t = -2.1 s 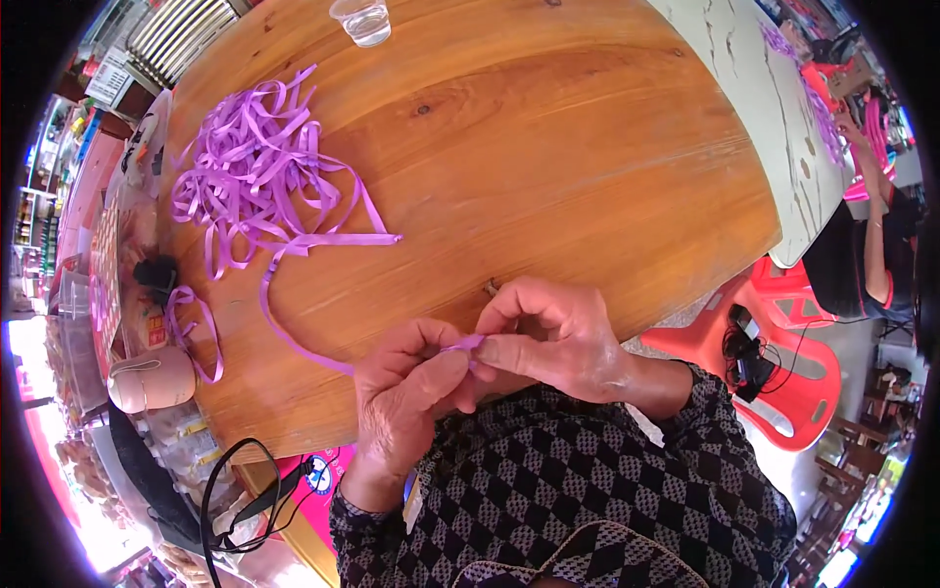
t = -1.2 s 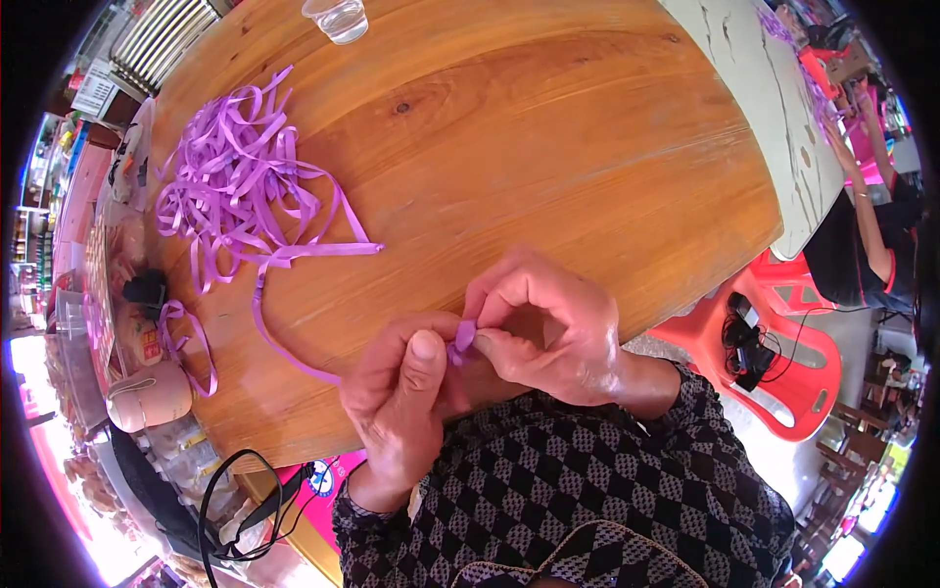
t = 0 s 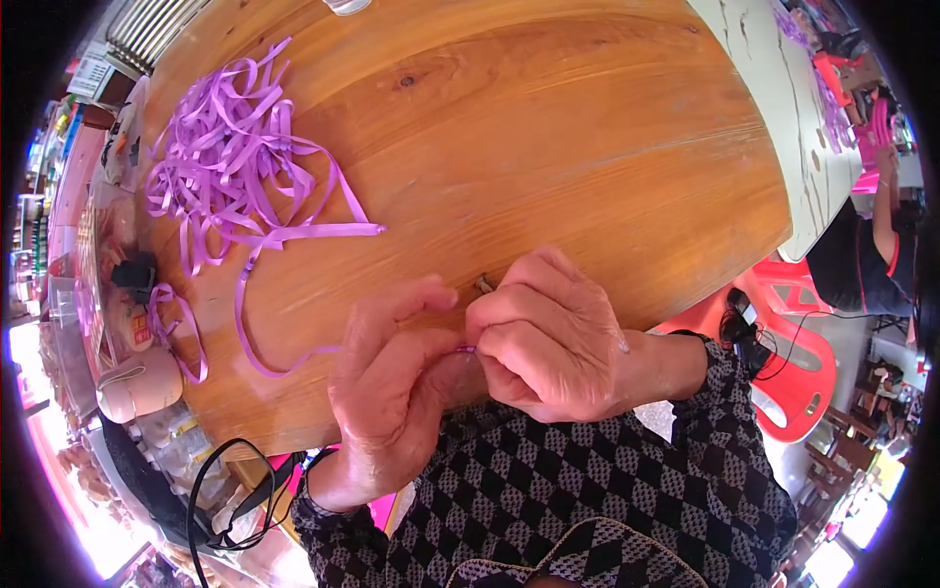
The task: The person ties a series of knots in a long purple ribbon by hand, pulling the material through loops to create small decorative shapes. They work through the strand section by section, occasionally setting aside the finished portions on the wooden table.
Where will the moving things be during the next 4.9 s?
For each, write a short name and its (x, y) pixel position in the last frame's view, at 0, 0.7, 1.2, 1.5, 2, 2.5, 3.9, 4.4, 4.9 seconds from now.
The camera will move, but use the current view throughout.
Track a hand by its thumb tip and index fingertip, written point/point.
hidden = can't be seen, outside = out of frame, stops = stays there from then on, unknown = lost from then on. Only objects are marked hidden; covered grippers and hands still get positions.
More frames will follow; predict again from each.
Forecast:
purple ribbon with beads: (254, 362) (251, 368) (254, 367) (253, 364) (258, 361) (259, 358) (264, 375) (251, 382) (271, 399)
left hand: (453, 354)/(452, 329) (458, 349)/(458, 338) (462, 351)/(467, 341) (466, 361)/(472, 352) (468, 380)/(459, 371) (469, 370)/(459, 358) (496, 371)/(489, 365) (470, 369)/(473, 362) (476, 392)/(462, 383)
right hand: (495, 335)/(500, 340) (496, 330)/(499, 333) (476, 380)/(459, 330) (482, 372)/(479, 346) (498, 379)/(495, 349) (504, 364)/(505, 335) (521, 330)/(523, 333) (503, 363)/(491, 347) (567, 326)/(560, 322)

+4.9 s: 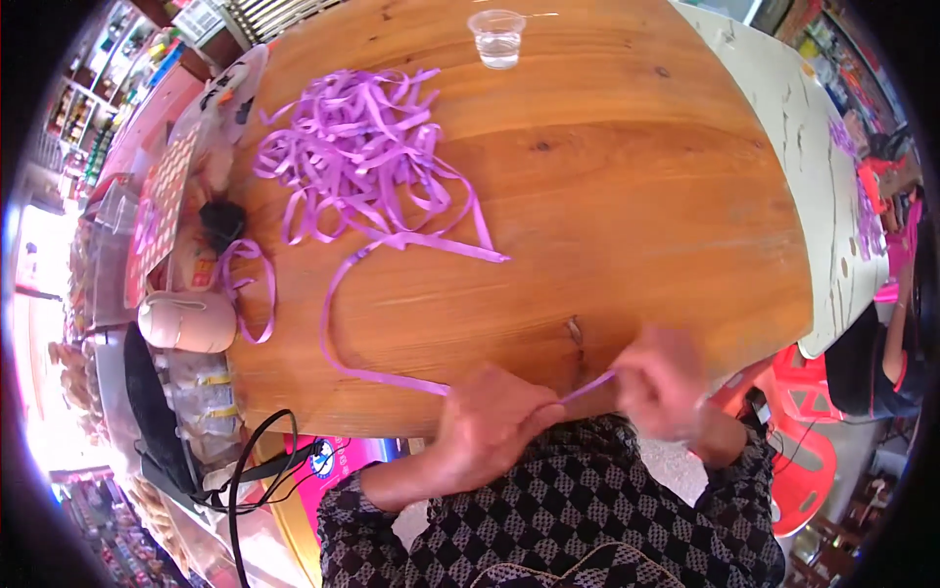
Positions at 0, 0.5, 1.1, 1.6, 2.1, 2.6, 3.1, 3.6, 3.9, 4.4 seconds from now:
purple ribbon with beads: (352, 372) (530, 278) (629, 276) (623, 299) (590, 268) (578, 255) (574, 309) (581, 319) stops
left hand: (548, 409)/(540, 398) (411, 318)/(407, 305) (519, 357)/(520, 341) (506, 378)/(505, 367) (329, 314)/(335, 305) (259, 294)/(270, 284) (247, 291)/(252, 261) (553, 376)/(556, 346) (564, 380)/(554, 349) (561, 389)/(547, 335)
right hand: (631, 369)/(628, 363) (769, 211)/(768, 201) (557, 358)/(557, 321) (571, 372)/(571, 355) (789, 244)/(790, 237) (811, 253)/(808, 244) (803, 269)/(799, 250) (577, 374)/(571, 333) (564, 372)/(569, 340) (567, 364)/(569, 369)

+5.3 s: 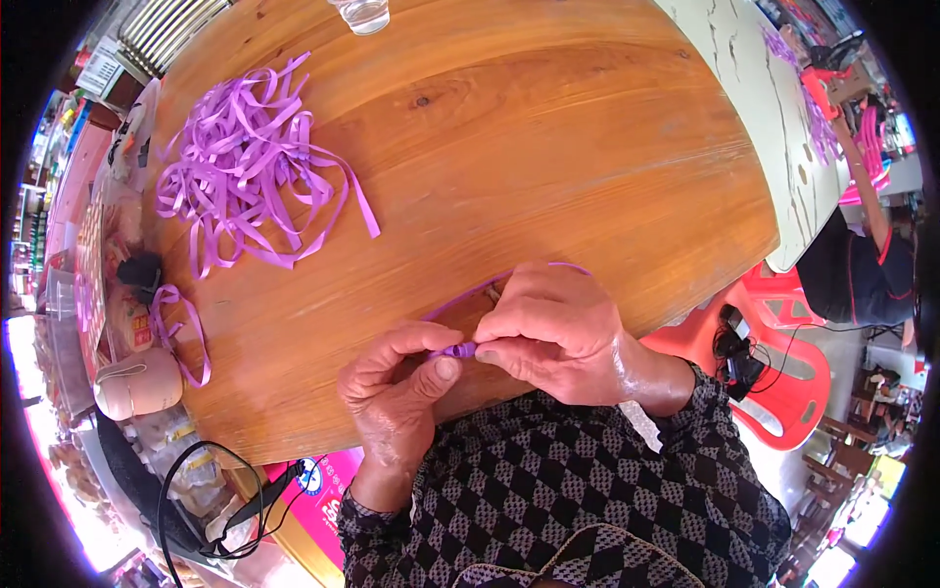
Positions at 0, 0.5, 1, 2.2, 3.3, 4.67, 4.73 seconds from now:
purple ribbon with beads: (477, 290) (472, 289) (466, 291) (458, 289) (458, 290) (435, 303) (428, 311)
left hand: (457, 361)/(443, 337) (465, 361)/(450, 343) (492, 367)/(477, 352) (463, 346)/(448, 321) (459, 348)/(450, 338) (459, 354)/(451, 337) (456, 356)/(451, 340)
right hand: (484, 353)/(490, 338) (486, 349)/(505, 349) (475, 367)/(491, 363) (481, 342)/(484, 327) (476, 345)/(488, 336) stops

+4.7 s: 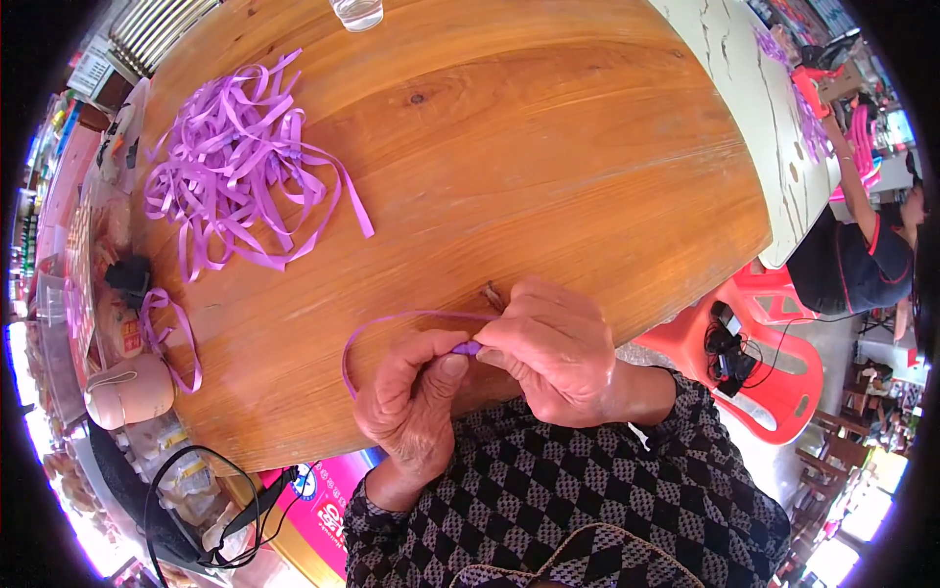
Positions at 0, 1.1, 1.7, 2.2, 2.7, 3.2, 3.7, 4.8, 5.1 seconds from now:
purple ribbon with beads: (426, 312) (359, 359) (358, 361) (359, 366) (345, 377) (352, 403) (359, 374) (486, 406) (582, 160)
left hand: (455, 357)/(449, 341) (459, 356)/(448, 338) (458, 357)/(451, 350) (450, 348)/(446, 336) (439, 339)/(455, 334) (437, 336)/(460, 339) (447, 345)/(459, 348) (471, 344)/(459, 306) (442, 349)/(399, 295)
right hand: (480, 350)/(488, 339) (471, 355)/(483, 346) (470, 364)/(479, 352) (474, 346)/(473, 335) (480, 337)/(483, 321) (477, 344)/(472, 322) (476, 350)/(473, 332) (496, 305)/(496, 279) (596, 31)/(588, 17)

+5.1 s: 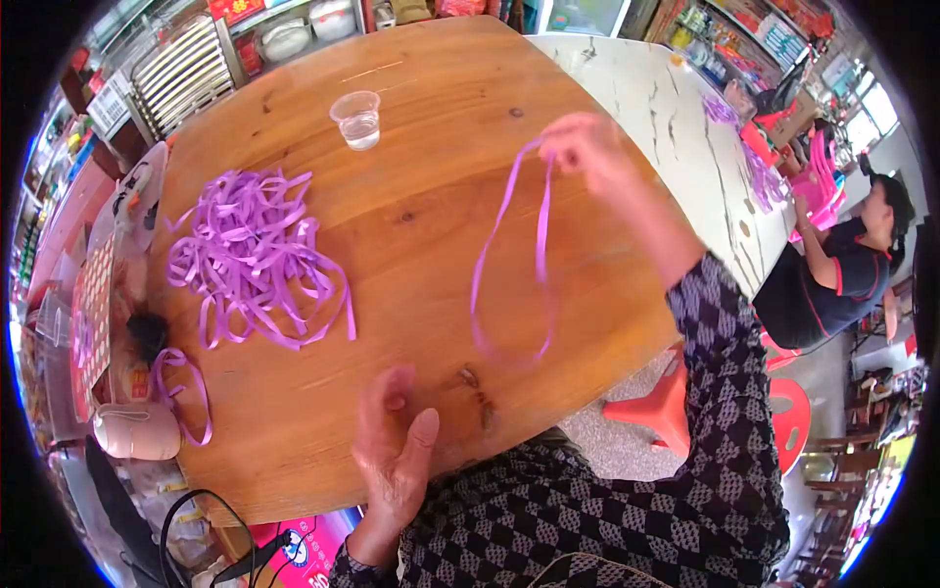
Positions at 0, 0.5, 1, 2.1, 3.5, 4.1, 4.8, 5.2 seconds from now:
purple ribbon with beads: (540, 257) (501, 238) (463, 253) (428, 328) stops
purple ribbon with beads: (342, 273) (342, 273) (339, 278) (346, 329) (316, 354) (321, 353) stops
left hand: (429, 411)/(395, 370) (365, 350)/(347, 341) (378, 334)/(367, 331) (399, 392)/(392, 369) (446, 406)/(457, 402) (452, 429)/(435, 385) (443, 417)/(427, 398) (411, 403)/(413, 398)
right hand: (547, 145)/(541, 131) (497, 146)/(495, 140) (417, 182)/(409, 180) (584, 326)/(573, 324) (466, 422)/(450, 392) (486, 429)/(464, 414) (453, 398)/(442, 374) (435, 418)/(436, 390)

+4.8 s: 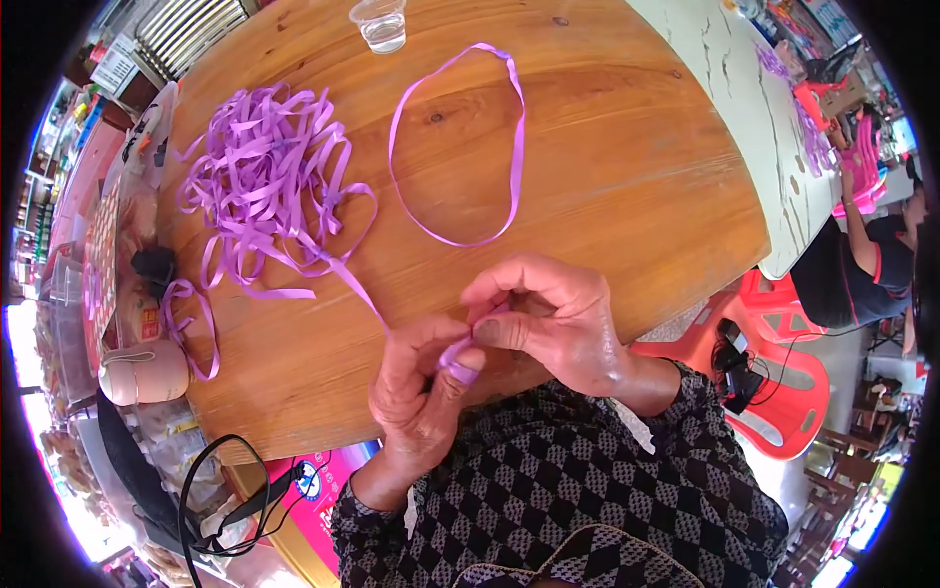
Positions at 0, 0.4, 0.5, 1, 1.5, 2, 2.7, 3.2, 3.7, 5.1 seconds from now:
purple ribbon with beads: (338, 266) (331, 271) (334, 268) (338, 273) (354, 276) (364, 287) (312, 298) (321, 297) stops
left hand: (468, 349)/(451, 326) (432, 331)/(435, 325) (437, 343)/(444, 334) (429, 335)/(451, 327) (420, 382)/(481, 309) (394, 375)/(379, 317) (401, 358)/(391, 310) (476, 368)/(473, 354) (454, 380)/(451, 351) (469, 356)/(468, 343)
right hand: (481, 328)/(470, 298) (458, 350)/(462, 317) (461, 346)/(467, 323) (480, 355)/(479, 322) (497, 394)/(501, 366) (494, 365)/(496, 343) (484, 369)/(463, 362) (494, 361)/(497, 338) (499, 334)/(515, 326) (493, 362)/(497, 329)

